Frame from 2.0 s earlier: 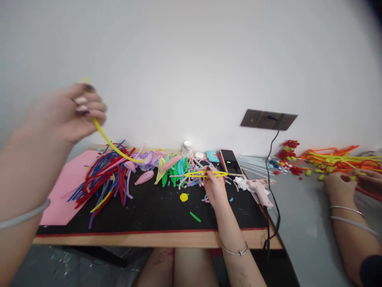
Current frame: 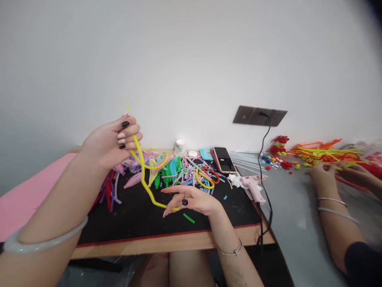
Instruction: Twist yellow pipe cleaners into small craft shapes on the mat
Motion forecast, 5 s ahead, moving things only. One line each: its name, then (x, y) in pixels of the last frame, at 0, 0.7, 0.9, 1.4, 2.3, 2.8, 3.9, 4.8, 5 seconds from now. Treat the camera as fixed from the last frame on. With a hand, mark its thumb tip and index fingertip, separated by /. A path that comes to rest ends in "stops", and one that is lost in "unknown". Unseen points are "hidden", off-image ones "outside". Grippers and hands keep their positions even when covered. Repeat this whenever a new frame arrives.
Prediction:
pair of long yellow pipe cleaners: (143, 175) (186, 175) (186, 180) (184, 182) (169, 156) (168, 162) (164, 162) (165, 167) (166, 168)
left hand: (132, 116)/(124, 124) (184, 151)/(182, 158) (185, 154)/(184, 162) (183, 156)/(182, 166) (156, 146)/(160, 150) (153, 152)/(157, 155) (156, 154)/(158, 156) (160, 158)/(162, 158) (158, 157)/(161, 156)
right hand: (184, 203)/(164, 193) (197, 193)/(173, 198) (191, 184)/(178, 186) (188, 182)/(188, 194) (188, 164)/(187, 172) (190, 167)/(191, 175) (186, 170)/(189, 178) (183, 171)/(183, 179) (183, 172)/(185, 180)

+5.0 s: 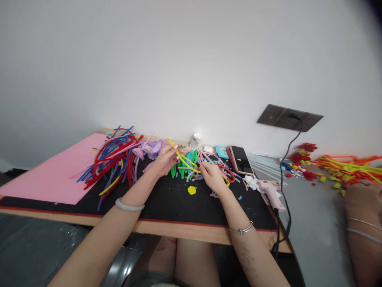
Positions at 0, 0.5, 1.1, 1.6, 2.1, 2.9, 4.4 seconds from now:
pair of long yellow pipe cleaners: (184, 159) (182, 156) (182, 155) (181, 155) (182, 155) (182, 152) (166, 191)
left hand: (178, 147)/(181, 147) (175, 144)/(176, 147) (172, 143)/(174, 146) (170, 142)/(172, 146) (170, 143)/(171, 146) (174, 143)/(174, 145) (194, 181)/(187, 187)

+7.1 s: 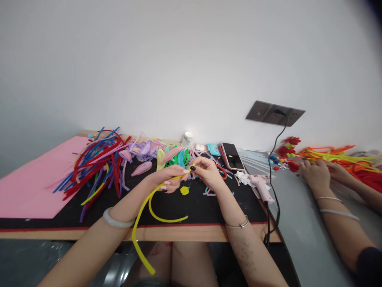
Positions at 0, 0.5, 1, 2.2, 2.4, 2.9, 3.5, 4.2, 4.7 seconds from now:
pair of long yellow pipe cleaners: (150, 197) (150, 198) (157, 205) (152, 199) (156, 207) (162, 206) (160, 207) (155, 211) (154, 195)
left hand: (188, 173)/(183, 181) (189, 170)/(184, 179) (190, 167)/(190, 175) (189, 166)/(190, 173) (190, 165)/(191, 173) (191, 166)/(194, 173) (190, 166)/(191, 175) (191, 174)/(190, 182) (189, 168)/(187, 176)

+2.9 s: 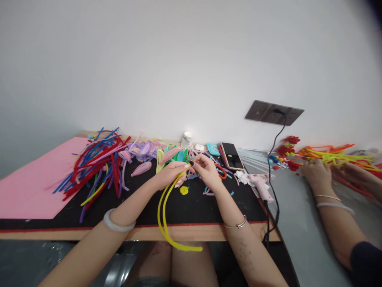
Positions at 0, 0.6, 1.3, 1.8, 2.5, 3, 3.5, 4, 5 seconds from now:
pair of long yellow pipe cleaners: (162, 206) (160, 207) (154, 211) (153, 195) (153, 209) (154, 202) (156, 201) (157, 200) (153, 200)
left hand: (190, 166)/(193, 173) (189, 166)/(190, 175) (191, 173)/(189, 182) (188, 168)/(186, 176) (191, 172)/(190, 181) (189, 167)/(187, 175) (189, 167)/(188, 177) (188, 165)/(187, 175) (191, 172)/(188, 182)
right hand: (192, 163)/(194, 164) (193, 164)/(193, 161) (190, 169)/(196, 172) (194, 164)/(190, 162) (190, 166)/(196, 171) (191, 166)/(190, 163) (191, 165)/(196, 171) (197, 158)/(196, 165) (192, 166)/(198, 172)

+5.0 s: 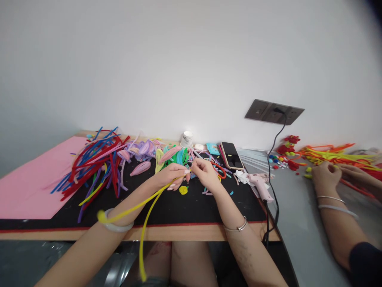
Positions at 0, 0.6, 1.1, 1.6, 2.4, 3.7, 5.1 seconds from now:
pair of long yellow pipe cleaners: (152, 200) (186, 188) (189, 183) (187, 192) (205, 175) (189, 203) (203, 195)
left hand: (190, 171)/(187, 181) (184, 159)/(187, 161) (184, 160)/(183, 164) (185, 160)/(181, 162) (186, 161)/(182, 168) (181, 162)/(178, 169) (185, 161)/(182, 170)
right hand: (191, 166)/(197, 172) (187, 165)/(190, 167) (187, 172)/(186, 168) (184, 173)/(187, 167) (186, 164)/(187, 168) (185, 170)/(184, 168) (187, 165)/(189, 171)

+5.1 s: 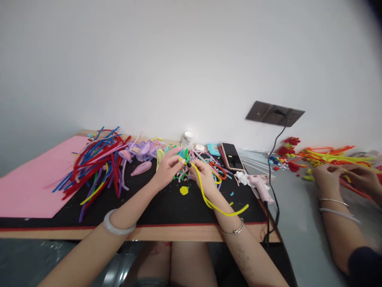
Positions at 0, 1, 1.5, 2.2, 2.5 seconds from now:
pair of long yellow pipe cleaners: (204, 195) (210, 194) (206, 195) (215, 188) (208, 192)
right hand: (188, 166)/(190, 172) (190, 165)/(193, 175) (189, 167)/(193, 176) (193, 163)/(198, 172) (191, 166)/(192, 172)

